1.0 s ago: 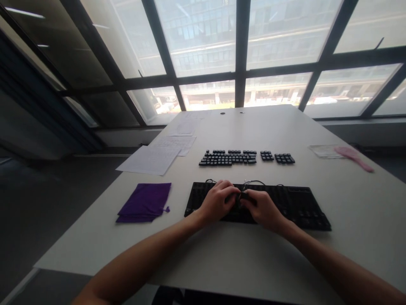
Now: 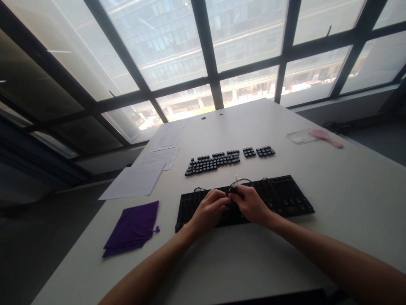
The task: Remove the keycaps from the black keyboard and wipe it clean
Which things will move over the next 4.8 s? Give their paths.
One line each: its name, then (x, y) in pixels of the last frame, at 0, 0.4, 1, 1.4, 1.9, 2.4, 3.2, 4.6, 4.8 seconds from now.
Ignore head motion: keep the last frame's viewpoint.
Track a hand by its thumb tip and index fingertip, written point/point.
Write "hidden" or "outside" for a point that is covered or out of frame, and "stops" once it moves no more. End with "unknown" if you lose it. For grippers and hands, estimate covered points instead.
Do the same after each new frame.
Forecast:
black wire keycap puller: (233, 189) (235, 185) (236, 184) (238, 184) (234, 193) (231, 202) (236, 190) (240, 185) (240, 183)
black keycap: (228, 201) (219, 173) (219, 168) hidden hidden hidden hidden hidden hidden
black keycap: hidden hidden hidden hidden hidden hidden (233, 199) (222, 167) (222, 167)
left hand: (226, 207)/(231, 204) (220, 177)/(221, 175) (220, 168)/(221, 167) (220, 170)/(222, 169) (229, 201)/(233, 202) (226, 202)/(232, 201) (230, 207)/(236, 202) (223, 167)/(224, 163) (228, 179)/(231, 180)
right hand: (231, 194)/(231, 200) (232, 191)/(232, 197) (233, 189)/(233, 196) (235, 189)/(235, 196) (232, 198)/(237, 205) (232, 206)/(231, 211) (233, 195)/(235, 200) (236, 189)/(237, 196) (237, 189)/(240, 195)

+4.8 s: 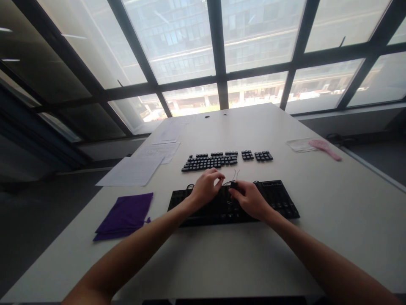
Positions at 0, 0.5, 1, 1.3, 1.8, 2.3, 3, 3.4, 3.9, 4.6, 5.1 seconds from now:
black wire keycap puller: (233, 185) (227, 205) (237, 192) (237, 189) (238, 188) (239, 188) (247, 182) stops
black keycap: hidden hidden hidden (231, 201) (224, 179) (227, 167) hidden hidden hidden hidden hidden
left hand: (222, 180)/(225, 180) (224, 201)/(229, 201) (231, 209)/(232, 200) (228, 206)/(232, 199) (225, 181)/(226, 179) (227, 169)/(226, 168) (227, 169)/(228, 168) (245, 217)/(246, 208) (245, 211)/(247, 209) (244, 210)/(247, 209) (246, 213)/(248, 208)
right hand: (230, 190)/(232, 196) (227, 210)/(226, 215) (233, 196)/(232, 200) (232, 194)/(232, 199) (234, 193)/(234, 199) (235, 193)/(235, 200) (243, 186)/(243, 193) (246, 183)/(247, 190) stops

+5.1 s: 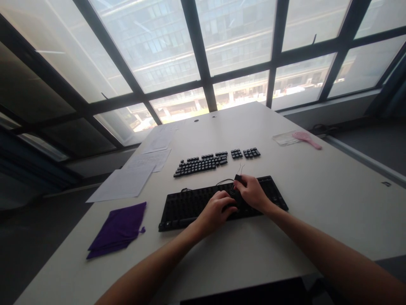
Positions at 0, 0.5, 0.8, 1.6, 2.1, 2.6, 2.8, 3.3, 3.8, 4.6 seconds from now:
black wire keycap puller: (238, 178) (238, 179) (238, 179) (239, 178) (239, 178) (239, 177) (239, 176) (240, 175) (238, 193) (238, 196)
black keycap: hidden hidden hidden (220, 190) (223, 171) (223, 167) stops
left hand: (237, 210)/(238, 205) (239, 213)/(239, 205) (237, 210)/(238, 205) (222, 190)/(224, 189) (222, 172)/(223, 171) (221, 168)/(223, 167) (221, 167)/(222, 166) (219, 164)/(220, 163) (227, 207)/(228, 206) (225, 209)/(227, 211)
right hand: (234, 181)/(235, 188) (234, 182)/(236, 189) (234, 182)/(236, 189) (235, 181)/(236, 188) (235, 180)/(236, 187) (235, 180)/(236, 187) (235, 179)/(236, 187) (236, 177)/(235, 181) (236, 197)/(239, 202) (238, 202)/(239, 204)

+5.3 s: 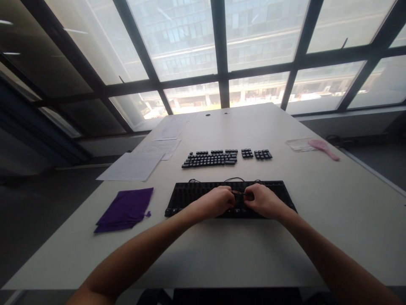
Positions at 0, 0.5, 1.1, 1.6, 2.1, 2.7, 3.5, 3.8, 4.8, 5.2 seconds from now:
black wire keycap puller: (246, 195) (247, 192) (246, 200) (246, 204) (245, 204) (244, 203) (243, 201) (243, 201) (244, 195) (269, 161)
left hand: (231, 206)/(233, 209) (230, 207)/(233, 208) (233, 209)/(236, 211) (232, 208)/(234, 210) (231, 207)/(233, 210) (234, 208)/(234, 208) (234, 205)/(231, 208) (235, 205)/(231, 208) (235, 202)/(238, 193) (241, 202)/(243, 203)
right hand: (248, 202)/(247, 203) (245, 195)/(246, 199) (246, 203)/(243, 202) (247, 206)/(243, 207) (247, 205)/(244, 208) (250, 206)/(245, 207) (248, 204)/(242, 202) (248, 204)/(241, 202) (245, 198)/(244, 196) (264, 162)/(262, 164)

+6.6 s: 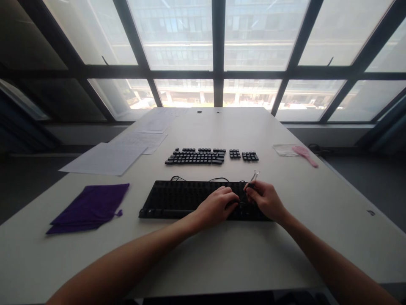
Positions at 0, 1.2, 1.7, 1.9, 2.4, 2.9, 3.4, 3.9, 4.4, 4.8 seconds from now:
black wire keycap puller: (251, 186) (247, 194) (249, 188) (250, 188) (250, 188) (264, 179) (272, 174) (263, 181) (260, 202) (260, 194)
black arrow keycap: hidden hidden hidden hidden (245, 204) (237, 162) stops
left hand: (237, 205)/(240, 203) (245, 213)/(243, 205) (242, 207)/(242, 198) (242, 207)/(242, 200) (244, 210)/(249, 207) (238, 163)/(238, 162) (238, 164)/(239, 162) (247, 181)/(251, 181) (245, 199)/(252, 199) (258, 212)/(255, 206)
right hand: (245, 188)/(245, 191) (242, 198)/(243, 202) (243, 193)/(244, 194) (244, 192)/(245, 195) (243, 193)/(245, 196) (257, 181)/(257, 187) (266, 175)/(265, 182) (259, 185)/(258, 189) (255, 204)/(255, 209) (257, 199)/(257, 203)

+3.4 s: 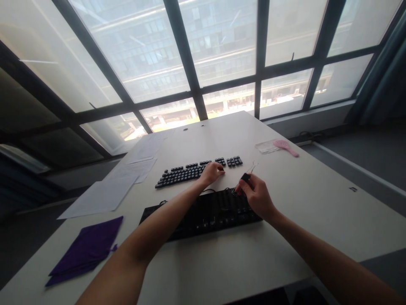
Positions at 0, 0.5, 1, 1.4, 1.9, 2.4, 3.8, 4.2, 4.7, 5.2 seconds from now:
black wire keycap puller: (246, 177) (241, 185) (242, 206) (243, 198) (242, 205) (246, 190) (253, 183) (255, 181) (254, 183) (253, 184)
black arrow keycap: hidden hidden hidden hidden hidden (242, 205) (232, 180) (231, 170) stops
left hand: (224, 172)/(225, 170) (230, 188)/(234, 187) (231, 206)/(238, 204) (244, 216)/(241, 210) (244, 213)/(241, 212) (242, 213)/(242, 208) (234, 183)/(234, 181) (232, 170)/(232, 168) (230, 170)/(228, 166) (223, 172)/(224, 169)
right hand: (239, 180)/(241, 186) (237, 190)/(238, 194) (238, 209)/(239, 214) (240, 203)/(241, 208) (240, 208)/(239, 213) (242, 196)/(243, 203) (246, 187)/(246, 194) stops

